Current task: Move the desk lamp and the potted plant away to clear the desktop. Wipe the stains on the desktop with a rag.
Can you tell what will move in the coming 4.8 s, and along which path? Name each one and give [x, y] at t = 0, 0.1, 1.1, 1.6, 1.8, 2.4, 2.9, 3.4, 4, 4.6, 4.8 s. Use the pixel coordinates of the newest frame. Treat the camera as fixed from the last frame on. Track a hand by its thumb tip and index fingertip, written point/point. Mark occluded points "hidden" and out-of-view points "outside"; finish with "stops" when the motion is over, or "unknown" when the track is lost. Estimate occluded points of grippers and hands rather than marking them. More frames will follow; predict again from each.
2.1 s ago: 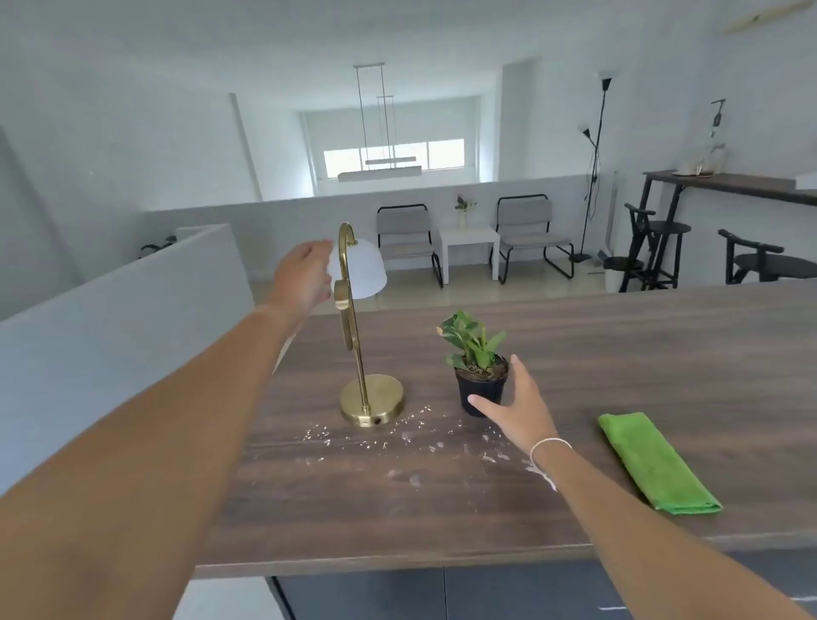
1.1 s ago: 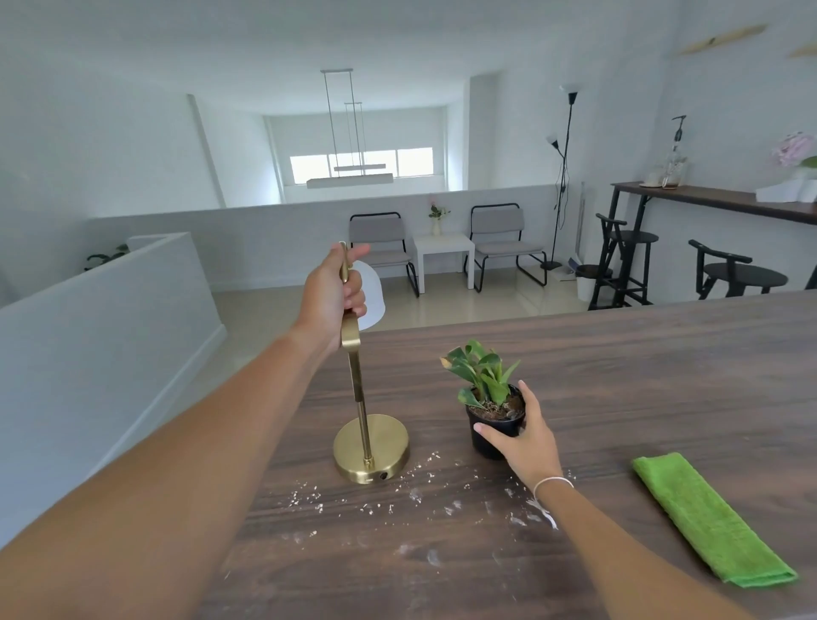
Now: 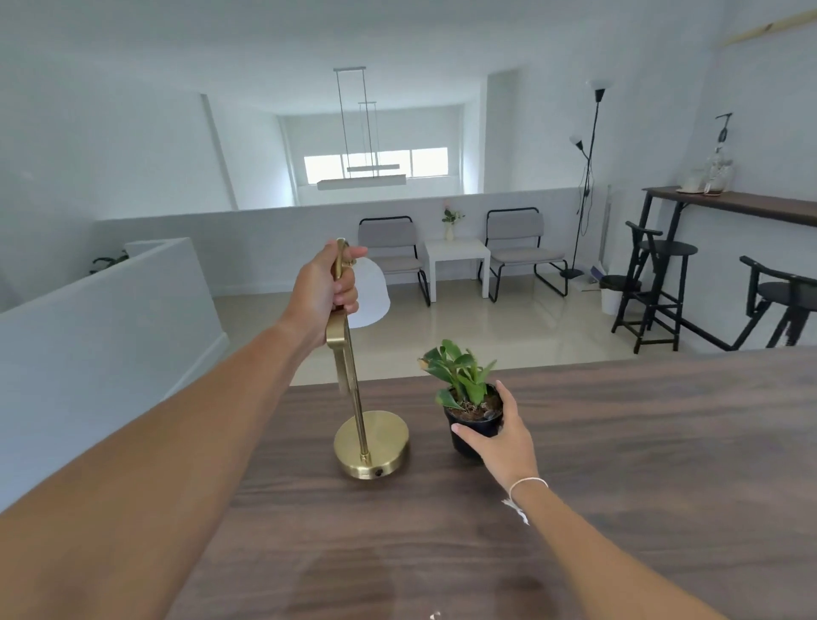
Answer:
left hand: [335, 243]/[368, 254] [338, 241]/[369, 253] [310, 301]/[323, 298] [322, 523]/[342, 528] outside/[322, 609] outside outside outside outside outside outside
right hand: [451, 430]/[490, 380] [451, 423]/[488, 377] [469, 453]/[520, 400] outside/[606, 577] outside outside outside outside outside outside outside

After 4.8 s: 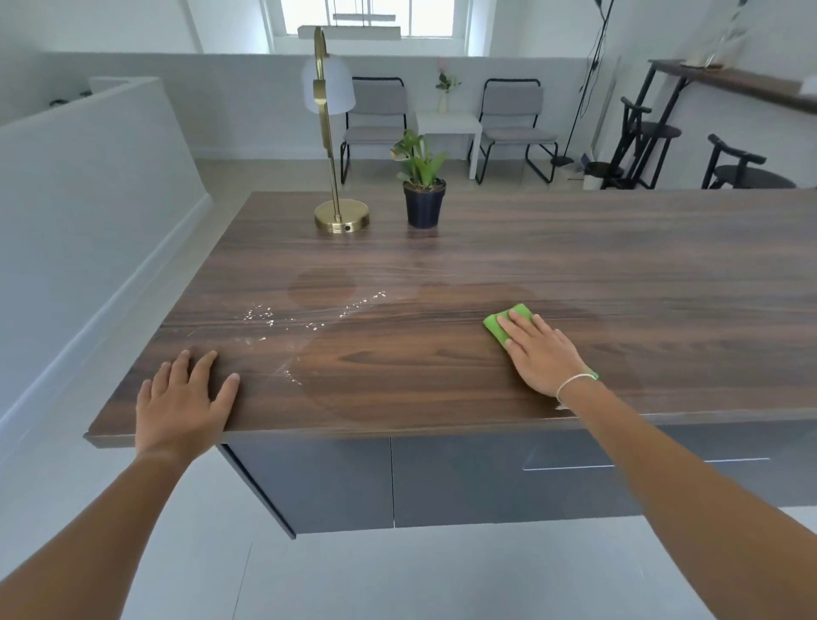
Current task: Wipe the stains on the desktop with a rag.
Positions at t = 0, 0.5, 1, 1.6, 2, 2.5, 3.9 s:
folded green rag: [534, 345] [559, 372] [524, 363] [442, 353] [471, 279] [425, 290] [452, 283]
left hand: [230, 379]/[208, 355] [232, 379]/[208, 354] [218, 380]/[194, 355] [232, 375]/[210, 358] [212, 358]/[198, 338] [213, 356]/[198, 335] [269, 316]/[265, 297]
right hand: [508, 340]/[498, 315] [538, 369]/[522, 341] [504, 364]/[486, 336] [417, 357]/[397, 334] [441, 265]/[436, 251] [393, 282]/[380, 265] [416, 270]/[413, 255]

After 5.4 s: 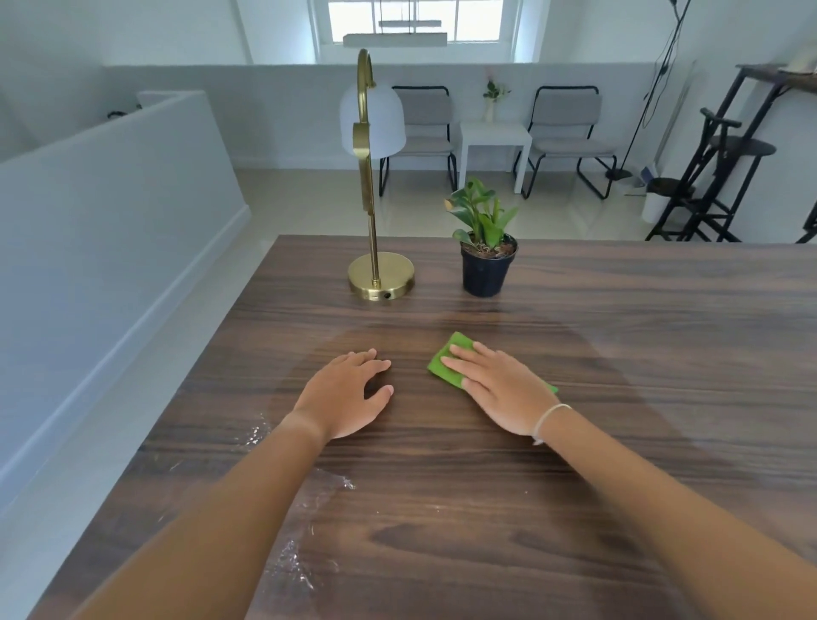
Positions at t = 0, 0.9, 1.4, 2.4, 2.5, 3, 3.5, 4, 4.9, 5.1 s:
folded green rag: [484, 373] [576, 455] [566, 487] [401, 386] [369, 364] [336, 334] [307, 327] [315, 336] [286, 380] [288, 416]
left hand: [390, 385]/[389, 357] [472, 445]/[466, 397] [450, 466]/[452, 421] [166, 459]/[187, 452] [166, 456]/[185, 451] [162, 455]/[173, 463] [159, 454]/[171, 463] [156, 456]/[177, 453] [156, 461]/[178, 450] [153, 467]/[180, 445]
right hand: [465, 375]/[442, 352] [548, 457]/[528, 414] [535, 484]/[519, 438] [377, 382]/[362, 358] [345, 360]/[333, 338] [316, 333]/[303, 316] [290, 329]/[273, 317] [295, 337]/[280, 323] [259, 384]/[251, 357] [264, 419]/[247, 395]

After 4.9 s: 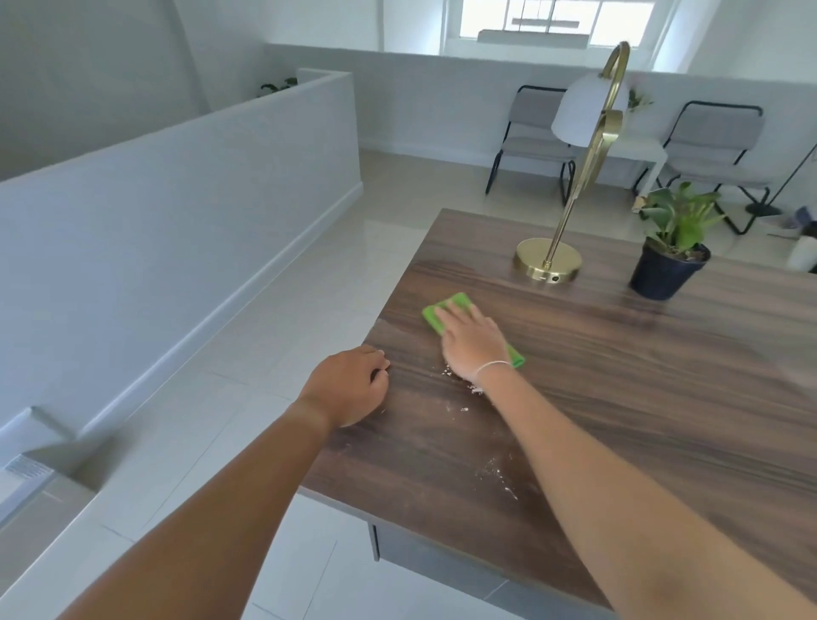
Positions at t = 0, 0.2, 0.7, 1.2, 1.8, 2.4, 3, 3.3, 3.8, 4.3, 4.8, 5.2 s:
folded green rag: [468, 331] [474, 361] [492, 431] [520, 432] [603, 472] [610, 485] [450, 481] [454, 469] [469, 451] [456, 408] [390, 352] [380, 366]
left hand: [381, 366]/[385, 364] [378, 370]/[387, 361] [377, 376]/[389, 361] [380, 381]/[390, 359] [453, 419]/[458, 386] [653, 515]/[605, 443] [480, 505]/[452, 441] [486, 490]/[459, 428] [496, 476]/[474, 416] [482, 425]/[463, 377] [409, 364]/[396, 327] [399, 379]/[383, 340]
right hand: [449, 328]/[438, 305] [456, 357]/[438, 335] [470, 430]/[449, 394] [498, 426]/[482, 388] [570, 461]/[563, 416] [703, 505]/[687, 458] [707, 510]/[689, 460] [708, 510]/[690, 463] [704, 507]/[685, 462] [648, 478]/[638, 439] [623, 461]/[614, 423] [626, 462]/[614, 424]

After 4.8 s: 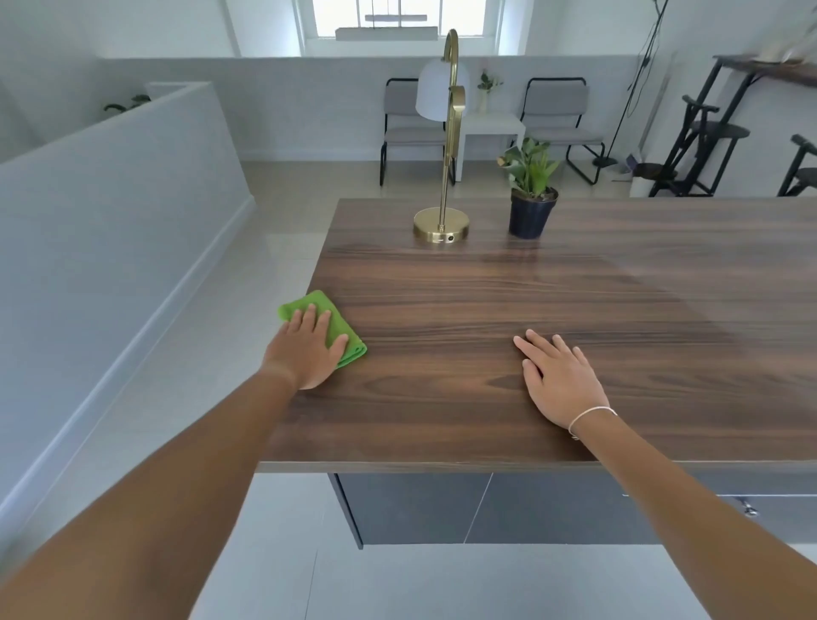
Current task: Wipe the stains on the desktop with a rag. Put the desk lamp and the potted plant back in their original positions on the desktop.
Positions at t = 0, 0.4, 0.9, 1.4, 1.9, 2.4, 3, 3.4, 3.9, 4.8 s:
folded green rag: [322, 331] [316, 348] [302, 431] [456, 385] [327, 416] [315, 428] [452, 399] [663, 395] [734, 402] [720, 363]
left hand: [342, 336]/[322, 308] [336, 350]/[313, 323] [323, 425]/[296, 385] [458, 390]/[437, 349] [341, 415]/[321, 375] [263, 431]/[245, 398] [335, 400]/[324, 367] [452, 393]/[443, 364] [474, 396]/[460, 364] [426, 226]/[415, 211]
right hand: [528, 360]/[516, 336] [530, 361]/[517, 337] [528, 360]/[517, 337] [529, 359]/[518, 335] [521, 359]/[510, 337] [321, 399]/[311, 366] [454, 379]/[444, 353] [634, 382]/[619, 355] [677, 384]/[660, 358] [557, 250]/[566, 224]

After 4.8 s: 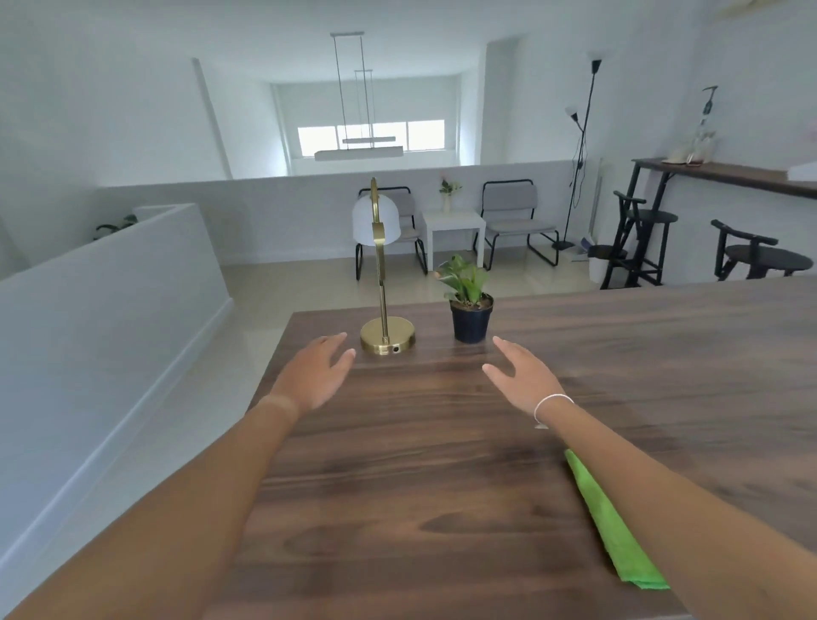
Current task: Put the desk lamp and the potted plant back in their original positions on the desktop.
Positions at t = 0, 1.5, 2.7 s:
brass desk lamp with white shade: [382, 270] [375, 270] [337, 332]
small plant in black pot: [468, 300] [465, 298] [476, 378]
left hand: [350, 352]/[344, 335] [371, 178]/[389, 183] [330, 210]/[353, 212]
right hand: [485, 365]/[493, 336] [453, 313]/[484, 286] [465, 404]/[504, 357]

